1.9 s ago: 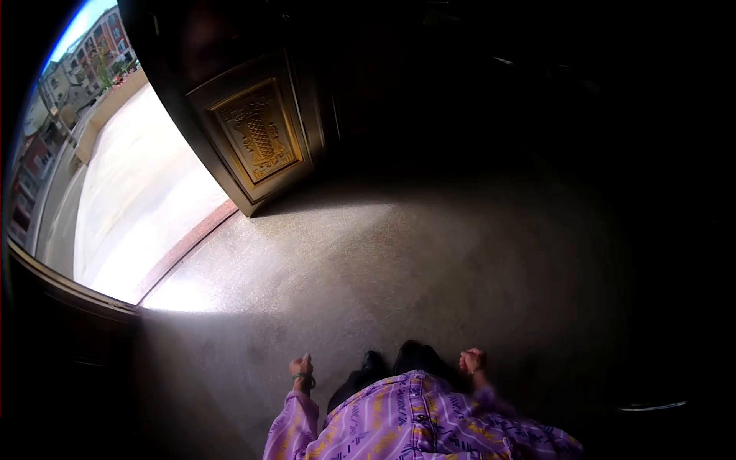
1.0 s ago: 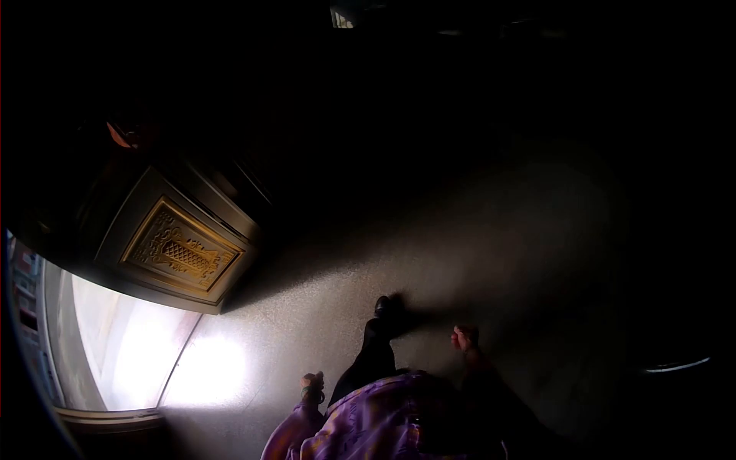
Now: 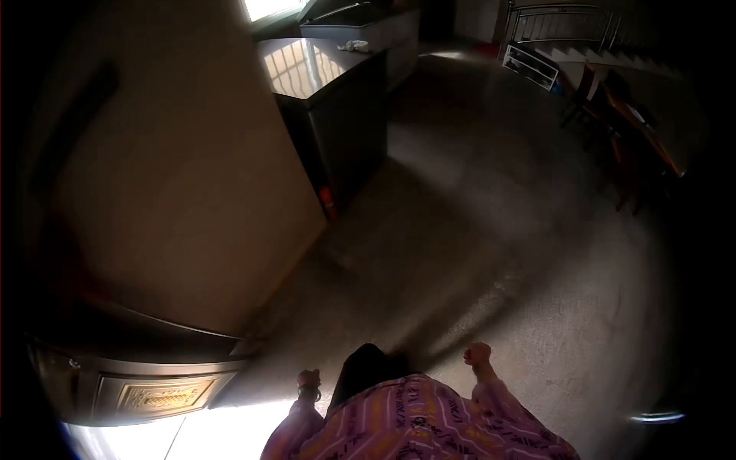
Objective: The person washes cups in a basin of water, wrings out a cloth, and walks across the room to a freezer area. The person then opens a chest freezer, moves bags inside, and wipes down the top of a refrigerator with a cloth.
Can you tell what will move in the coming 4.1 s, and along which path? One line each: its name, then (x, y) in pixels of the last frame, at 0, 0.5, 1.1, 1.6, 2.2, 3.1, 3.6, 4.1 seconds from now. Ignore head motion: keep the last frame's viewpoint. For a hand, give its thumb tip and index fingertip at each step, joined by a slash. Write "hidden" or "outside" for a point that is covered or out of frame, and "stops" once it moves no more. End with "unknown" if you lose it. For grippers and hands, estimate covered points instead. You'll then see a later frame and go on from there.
white cloth: (355, 46) (355, 46) (355, 46) (358, 48) (345, 21) (340, 15) (332, 10) (319, 11)
left hand: (320, 373)/(318, 378) (336, 208)/(332, 217) (364, 61)/(362, 65) (371, 51)/(364, 45) (346, 11)/(345, 12) outside (336, 2)/(332, 5) (316, 3)/(310, 8)
right hand: (469, 345)/(468, 348) (473, 269)/(474, 270) (487, 183)/(485, 183) (465, 133)/(465, 134) (463, 111)/(463, 111) (374, 19)/(373, 24) (338, 3)/(334, 4) outside/(322, 2)

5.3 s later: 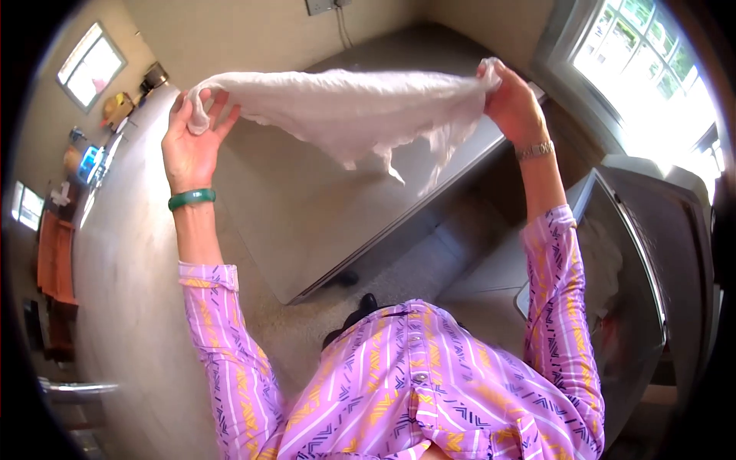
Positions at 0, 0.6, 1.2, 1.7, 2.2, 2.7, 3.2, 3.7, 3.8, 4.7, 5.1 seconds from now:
white cloth: (351, 113) (265, 144) (306, 122) (345, 115) (338, 116) (351, 211) (354, 200) (354, 198) (352, 197) (300, 214) (299, 217)
left hand: (184, 104)/(187, 97) (177, 56)/(210, 26) (158, 109)/(165, 91) (213, 102)/(206, 99) (175, 91)/(173, 79) (276, 276)/(269, 272) (276, 207)/(269, 190) (359, 255)/(354, 230) (360, 256)/(355, 232) (309, 245)/(303, 234) (326, 259)/(310, 239)
right hand: (496, 66)/(481, 71) (339, 162)/(326, 125) (402, 69)/(404, 74) (437, 15)/(438, 14) (433, 11)/(444, 10) (458, 212)/(450, 204) (409, 137)/(405, 130) (427, 184)/(444, 174) (425, 181)/(437, 174) (334, 210)/(330, 198) (349, 223)/(364, 209)

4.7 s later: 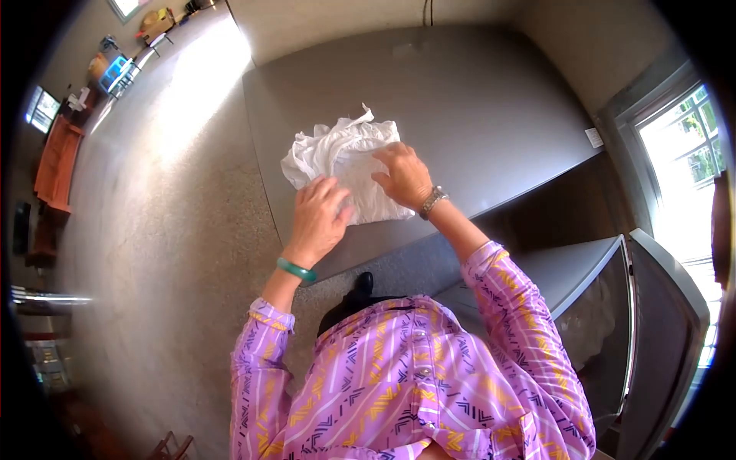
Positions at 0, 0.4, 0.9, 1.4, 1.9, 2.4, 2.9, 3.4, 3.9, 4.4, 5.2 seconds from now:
white cloth: (345, 167) (343, 170) (337, 153) (376, 129) (382, 190) (377, 168) (373, 107) (399, 96) (458, 138) (457, 137) (470, 142)
left hand: (345, 206)/(341, 192) (361, 229)/(349, 200) (345, 163)/(343, 165) (357, 59)/(352, 61) (356, 190)/(360, 187) (397, 184)/(411, 155) (387, 124)/(398, 100) (413, 116)/(420, 94) (458, 155)/(473, 137) (455, 148)/(467, 129) (465, 148)/(474, 127)
right hand: (382, 173)/(381, 159) (396, 194)/(416, 183) (406, 150)/(399, 125) (444, 73)/(442, 65) (427, 193)/(428, 182) (450, 182)/(446, 173) (602, 294)/(596, 289) (540, 289)/(539, 286) (549, 287)/(545, 284) (564, 350)/(560, 349) (618, 311)/(614, 309)

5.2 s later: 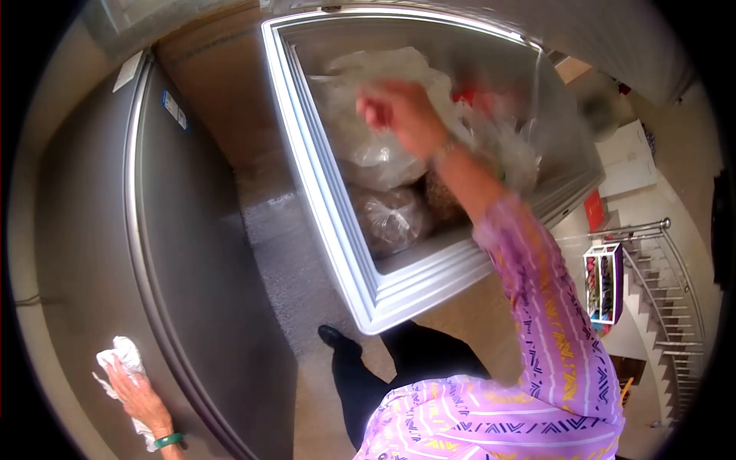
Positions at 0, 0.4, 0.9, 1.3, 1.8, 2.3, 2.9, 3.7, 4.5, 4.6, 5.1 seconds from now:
right hand: (370, 92)/(363, 99) outside outside outside outside outside outside outside outside outside outside

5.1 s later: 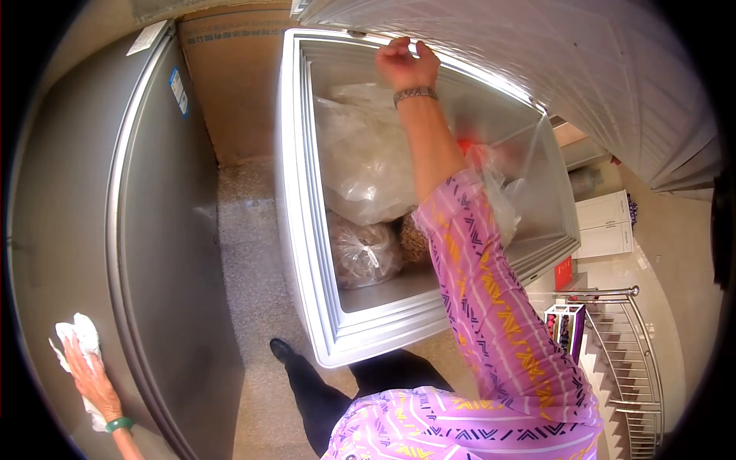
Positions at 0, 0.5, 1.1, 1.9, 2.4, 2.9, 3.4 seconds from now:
right hand: (415, 41)/(409, 40) (405, 31)/(406, 30) stops

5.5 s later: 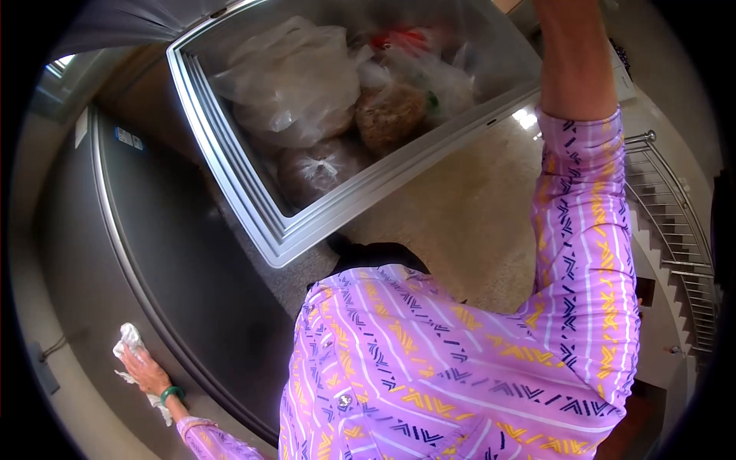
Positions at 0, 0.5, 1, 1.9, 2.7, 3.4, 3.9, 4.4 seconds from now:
large translucent white plastic bag: (290, 83) (290, 83) (290, 83) (287, 99) (316, 76) (293, 78) (301, 76) (269, 93)

